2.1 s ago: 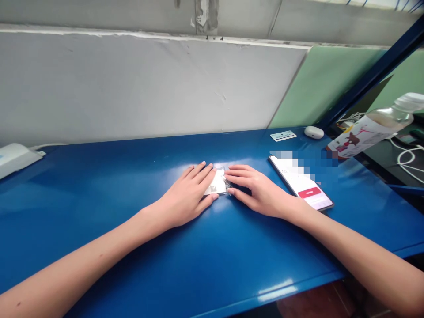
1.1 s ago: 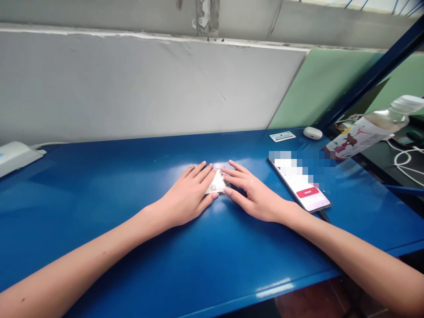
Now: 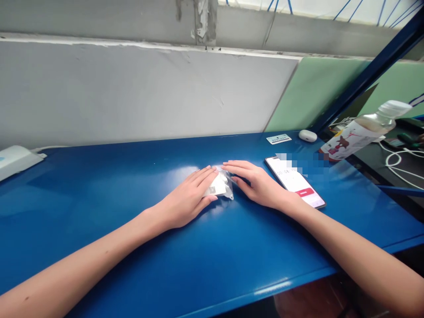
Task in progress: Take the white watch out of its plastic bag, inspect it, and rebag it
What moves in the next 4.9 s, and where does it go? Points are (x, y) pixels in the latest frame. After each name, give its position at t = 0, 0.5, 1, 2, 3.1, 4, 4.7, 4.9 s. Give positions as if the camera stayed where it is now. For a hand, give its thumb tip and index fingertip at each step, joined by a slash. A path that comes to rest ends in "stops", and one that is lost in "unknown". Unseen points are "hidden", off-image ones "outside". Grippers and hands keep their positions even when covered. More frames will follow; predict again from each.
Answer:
white wristwatch: hidden (231, 170) (228, 177) (226, 180) (225, 180) stops
clear plastic bag with white label: (219, 184) (229, 172) (228, 184) (226, 185) stops
left hand: (215, 196)/(220, 174) (214, 195)/(215, 168) (216, 204)/(215, 161) (210, 187)/(209, 169) (204, 178)/(205, 171) (218, 205)/(215, 168) stops
right hand: (235, 178)/(221, 170) (246, 162)/(244, 165) (236, 166)/(230, 164) (230, 200)/(225, 167) (231, 200)/(225, 167) (235, 207)/(225, 165) stops

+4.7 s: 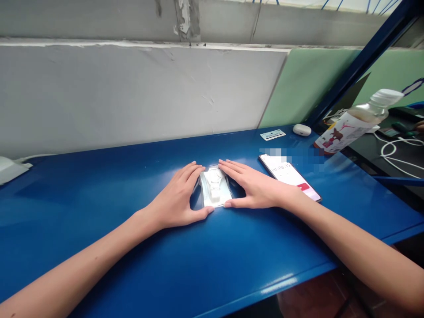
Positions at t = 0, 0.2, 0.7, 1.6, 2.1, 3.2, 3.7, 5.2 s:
clear plastic bag with white label: (215, 186) (215, 186) (214, 187) (213, 189) (209, 181) (211, 184) stops
left hand: (210, 208)/(208, 170) (210, 208)/(208, 169) (212, 210)/(207, 170) (211, 209)/(208, 171) (206, 191)/(200, 169) (210, 199)/(206, 170) (209, 200)/(205, 170) (213, 203)/(202, 170)
right hand: (226, 210)/(216, 167) (226, 210)/(216, 166) (226, 210)/(217, 167) (224, 213)/(216, 166) (227, 184)/(225, 171) (228, 196)/(220, 168) (230, 198)/(221, 167) (232, 194)/(224, 167)

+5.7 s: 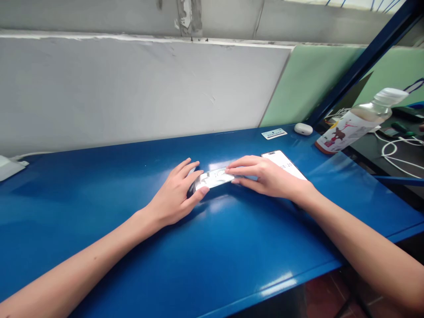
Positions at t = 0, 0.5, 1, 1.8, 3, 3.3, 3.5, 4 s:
right hand: (236, 182)/(225, 175) (233, 174)/(225, 162) (230, 193)/(222, 165) (235, 178)/(220, 165) (231, 181)/(223, 172) (228, 186)/(222, 173) (227, 186)/(222, 176) (228, 182)/(225, 180)

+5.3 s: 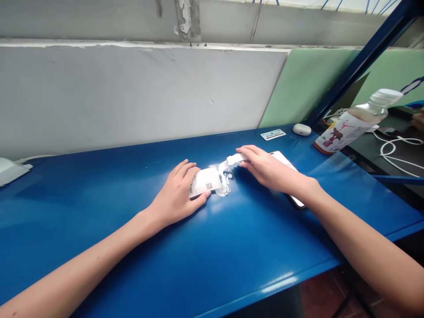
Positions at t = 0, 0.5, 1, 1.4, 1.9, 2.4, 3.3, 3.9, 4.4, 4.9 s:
white wristwatch: (233, 161) (228, 163) (205, 145) (199, 147) (203, 157) (200, 157) (201, 153) (214, 136) (202, 146) (199, 153)
clear plastic bag with white label: (209, 180) (219, 182) stops
left hand: (208, 192)/(202, 172) (206, 183)/(196, 148) (198, 174)/(211, 170) (213, 171)/(223, 177) (211, 177)/(225, 184) (214, 180)/(228, 190) (208, 177)/(223, 185) (210, 176)/(226, 189) (203, 166)/(221, 172) (219, 182)/(225, 179)
right hand: (243, 165)/(234, 154) (238, 168)/(226, 155) (193, 145)/(202, 150) (190, 131)/(182, 148) (206, 131)/(181, 146) (194, 147)/(178, 160) (200, 141)/(183, 152) (216, 123)/(204, 123) (198, 130)/(190, 139) (194, 135)/(183, 143)

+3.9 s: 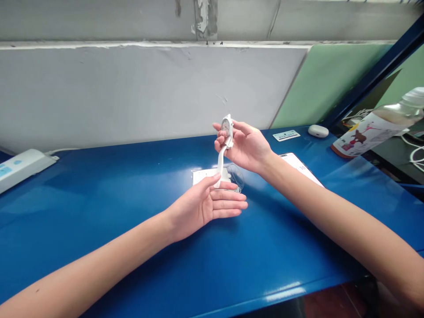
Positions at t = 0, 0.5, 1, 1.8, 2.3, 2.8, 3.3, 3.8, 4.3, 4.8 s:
white wristwatch: (227, 134) (215, 144) (212, 151) (214, 148) (234, 125) (215, 155) (215, 155) (214, 159) (230, 174) (244, 168)
left hand: (221, 174)/(238, 188) (215, 164)/(232, 171) (231, 181)/(237, 178) (218, 170)/(233, 178) (175, 145)/(220, 158) (231, 176)/(236, 177) (226, 169)/(231, 177) (208, 172)/(213, 161) (223, 193)/(219, 165) (219, 190)/(218, 168)
right hand: (229, 121)/(217, 121) (212, 128)/(204, 137) (208, 132)/(196, 141) (219, 131)/(201, 131) (240, 104)/(229, 114) (206, 144)/(200, 147) (215, 133)/(200, 140) (230, 160)/(221, 145) (241, 172)/(238, 170) (250, 167)/(244, 164)

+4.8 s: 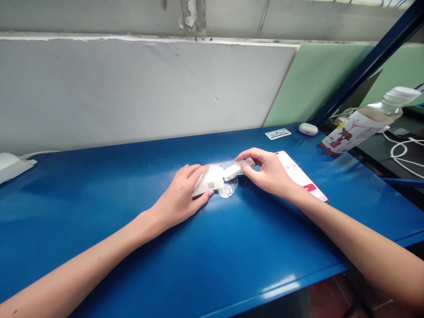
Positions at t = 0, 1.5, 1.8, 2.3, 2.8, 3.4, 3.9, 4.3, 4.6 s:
white wristwatch: (237, 168) (219, 177) hidden hidden hidden hidden hidden hidden hidden
right hand: (243, 167)/(236, 164) (231, 181)/(226, 177) (231, 180)/(220, 173) (236, 181)/(221, 173) (238, 176)/(226, 164) (226, 193)/(218, 178) (229, 187)/(217, 180) stops

